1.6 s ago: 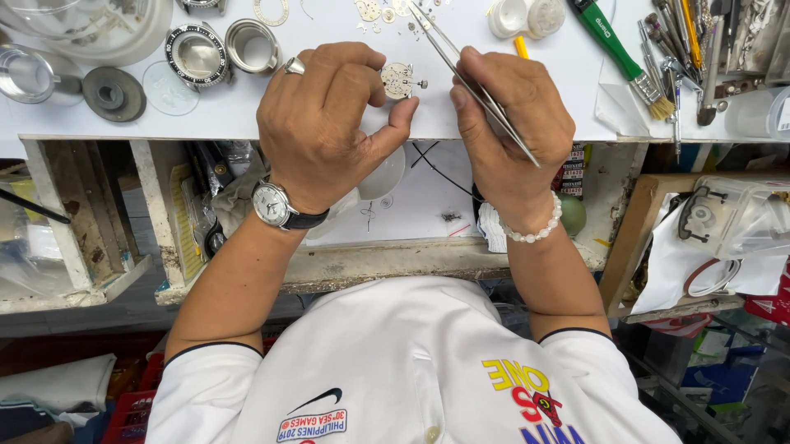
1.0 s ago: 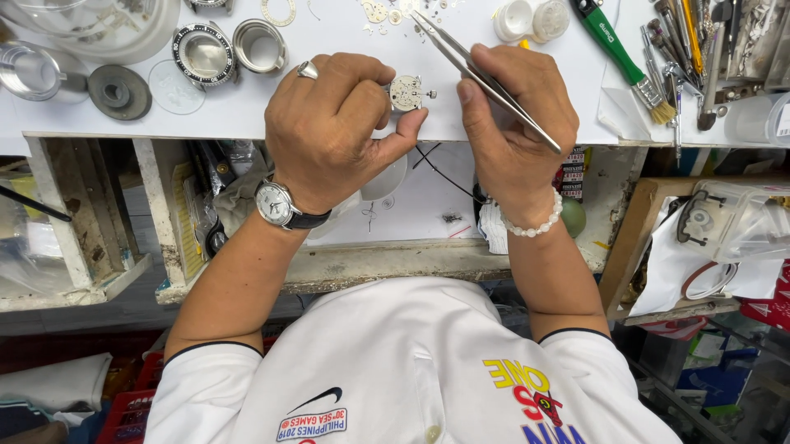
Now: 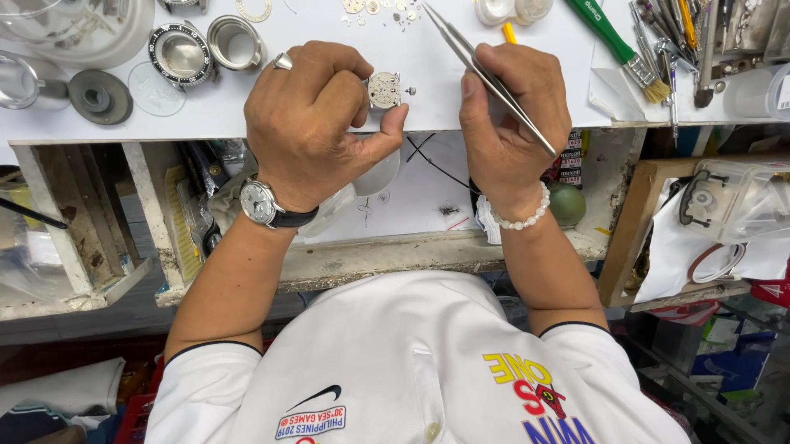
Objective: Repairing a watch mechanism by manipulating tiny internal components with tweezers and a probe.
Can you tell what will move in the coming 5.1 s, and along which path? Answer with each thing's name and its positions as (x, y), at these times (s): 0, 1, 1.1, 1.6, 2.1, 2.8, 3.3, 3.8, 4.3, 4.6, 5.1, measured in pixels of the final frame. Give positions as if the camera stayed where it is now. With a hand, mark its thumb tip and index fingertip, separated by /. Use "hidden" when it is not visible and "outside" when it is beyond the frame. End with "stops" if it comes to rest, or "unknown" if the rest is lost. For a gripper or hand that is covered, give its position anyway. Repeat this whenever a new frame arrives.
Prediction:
steel tweezers: (489, 79) (477, 82) (478, 85) (485, 86) (464, 51) (453, 78) (436, 73) (516, 98) (481, 120) (482, 115) (493, 115)
left hand: (392, 95)/(346, 120) (405, 94)/(356, 115) (405, 88)/(354, 114) (404, 90)/(351, 111) (401, 86)/(350, 110) (401, 157)/(337, 152) (401, 152)/(339, 150) (397, 102)/(354, 85) (387, 95)/(362, 72) (381, 97)/(365, 69) (373, 89)/(369, 59)
right hand: (474, 73)/(485, 55) (462, 79)/(472, 62) (463, 80)/(474, 61) (470, 81)/(477, 61) (440, 41)/(447, 10) (434, 76)/(440, 55) (418, 72)/(421, 51) (500, 91)/(508, 74) (475, 119)/(477, 111) (472, 114)/(479, 102) (480, 111)/(487, 99)

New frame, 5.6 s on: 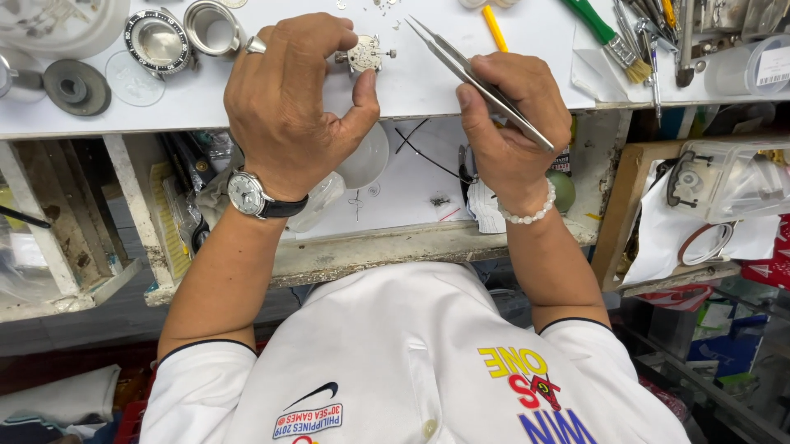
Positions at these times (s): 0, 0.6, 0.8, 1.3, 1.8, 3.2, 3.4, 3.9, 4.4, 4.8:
steel tweezers: (480, 84) (477, 84) (476, 85) (476, 86) (466, 107) (462, 108) (462, 107) (460, 108) (462, 107) (466, 104)
left hand: (357, 66)/(345, 41) (379, 68)/(341, 37) (396, 65)/(340, 33) (374, 52)/(340, 37) (368, 55)/(343, 34) (369, 55)/(344, 25) (370, 52)/(344, 22) (390, 62)/(344, 17) (384, 65)/(346, 16) (381, 66)/(344, 14)
right hand: (465, 84)/(479, 68) (463, 83)/(476, 67) (461, 83)/(473, 66) (462, 84)/(471, 68) (455, 113)/(466, 94) (450, 110)/(459, 95) (449, 111)/(457, 96) (447, 112)/(458, 99) (450, 111)/(462, 95) (452, 108)/(464, 90)

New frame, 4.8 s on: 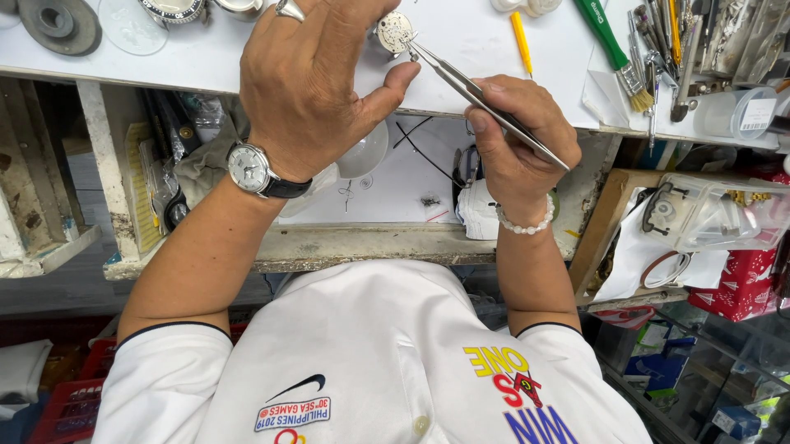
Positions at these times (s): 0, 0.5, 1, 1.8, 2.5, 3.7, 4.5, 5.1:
steel tweezers: (490, 106) (490, 107) (487, 108) (489, 108) (500, 105) (492, 75) (487, 125) (494, 118)
left hand: (415, 53)/outside (414, 50)/outside (413, 53)/outside (414, 48)/outside (395, 61)/outside (410, 44)/outside stops
right hand: (474, 109)/(491, 92) (476, 111)/(492, 94) (473, 110)/(486, 93) (474, 110)/(486, 93) (485, 110)/(500, 90) (472, 72)/(466, 37) (472, 123)/(482, 101) (479, 117)/(490, 89)

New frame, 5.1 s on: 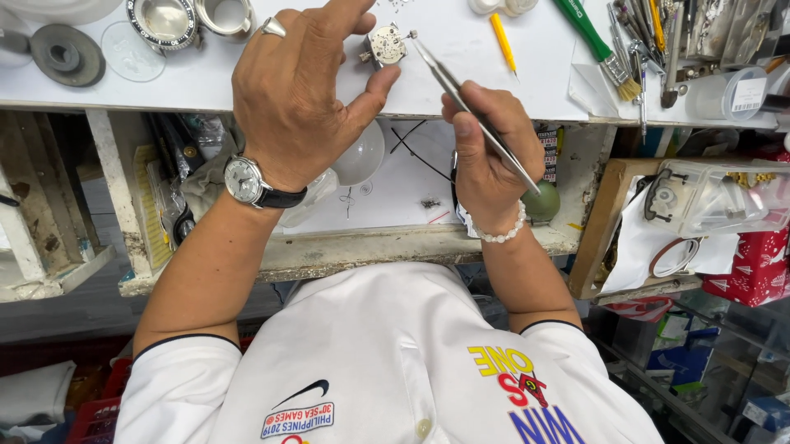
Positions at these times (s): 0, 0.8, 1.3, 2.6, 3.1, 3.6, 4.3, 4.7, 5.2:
steel tweezers: (478, 117) (490, 86) (479, 61) (490, 42) (466, 38) (428, 20) (436, 30) (533, 102) (510, 106)
watch movement in metal holder: (388, 46) (385, 43) (384, 46) (385, 48) (390, 61) (384, 63) (384, 65) (390, 52) (386, 55)
left hand: (398, 53)/outside (369, 58)/(362, 6) (365, 62)/(352, 67) (361, 66)/(347, 80) (359, 74)/(351, 77) (352, 70)/(344, 82) (354, 67)/(345, 80) (366, 63)/(352, 81) (365, 68)/(352, 84)
right hand: (463, 118)/(472, 90) (476, 86)/(496, 54) (461, 55)/(477, 24) (470, 32)/(485, 9) (449, 34)/(462, 10) (407, 16)/outside (413, 25)/(417, 4) (523, 101)/(536, 83) (496, 106)/(509, 92)

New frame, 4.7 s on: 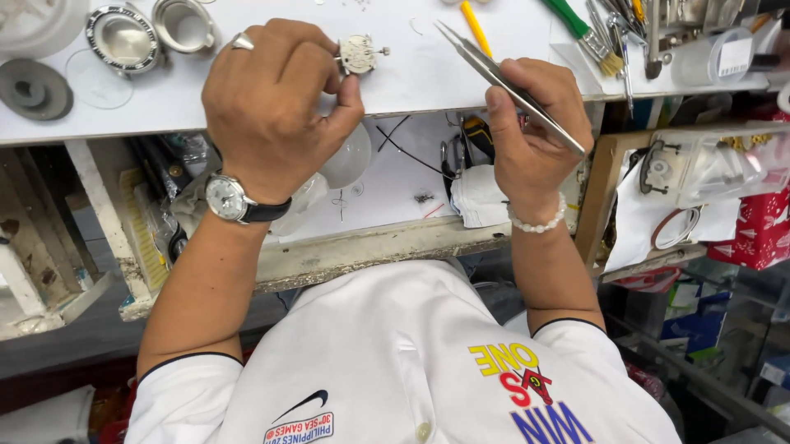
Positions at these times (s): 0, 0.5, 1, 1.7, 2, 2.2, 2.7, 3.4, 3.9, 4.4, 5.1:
steel tweezers: (510, 88) (487, 93) (467, 105) (494, 81) (492, 86) (468, 97) (445, 113) (446, 109) stops
left hand: (335, 69)/(321, 90) (335, 73)/(322, 92) (339, 72)/(321, 91) (362, 58)/(321, 79) (343, 62)/(323, 61) (386, 81)/(317, 58) (350, 65)/(326, 44) (354, 68)/(327, 39) (356, 65)/(327, 39) stops
right hand: (499, 87)/(510, 68) (473, 95)/(485, 79) (473, 108)/(458, 102) (481, 79)/(492, 66) (480, 87)/(495, 73) (457, 98)/(469, 87) (433, 109)/(442, 102) (434, 108)/(443, 101) (432, 105)/(442, 95) (442, 106)/(452, 93) (434, 104)/(444, 90)

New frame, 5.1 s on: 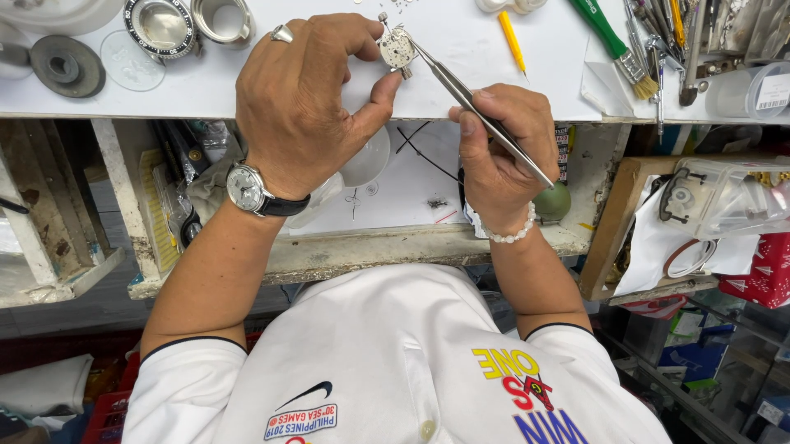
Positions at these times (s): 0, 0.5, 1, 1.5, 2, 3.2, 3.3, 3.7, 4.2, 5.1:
steel tweezers: (481, 113) (480, 115) (477, 113) (476, 113) (483, 112) (494, 122) (493, 121) (493, 117) (497, 111) (488, 110)
watch movement in metal holder: (397, 48) (396, 48) (397, 48) (397, 48) (396, 50) (383, 65) stops
left hand: (388, 61)/(368, 34) (393, 58)/(370, 34) (393, 59)/(369, 34) (390, 59)/(368, 35) (389, 78)/(369, 30) (400, 83)/(362, 26) (399, 82)/(362, 29) (398, 82)/(366, 33) (386, 89)/(370, 28) (389, 91)/(369, 23)
right hand: (468, 112)/(481, 100) (469, 112)/(482, 103) (464, 111)/(477, 102) (462, 108)/(475, 102) (467, 109)/(480, 97) (469, 116)/(476, 100) (465, 118)/(472, 98) (465, 109)/(471, 92) (464, 108)/(468, 92) (452, 109)/(463, 92)

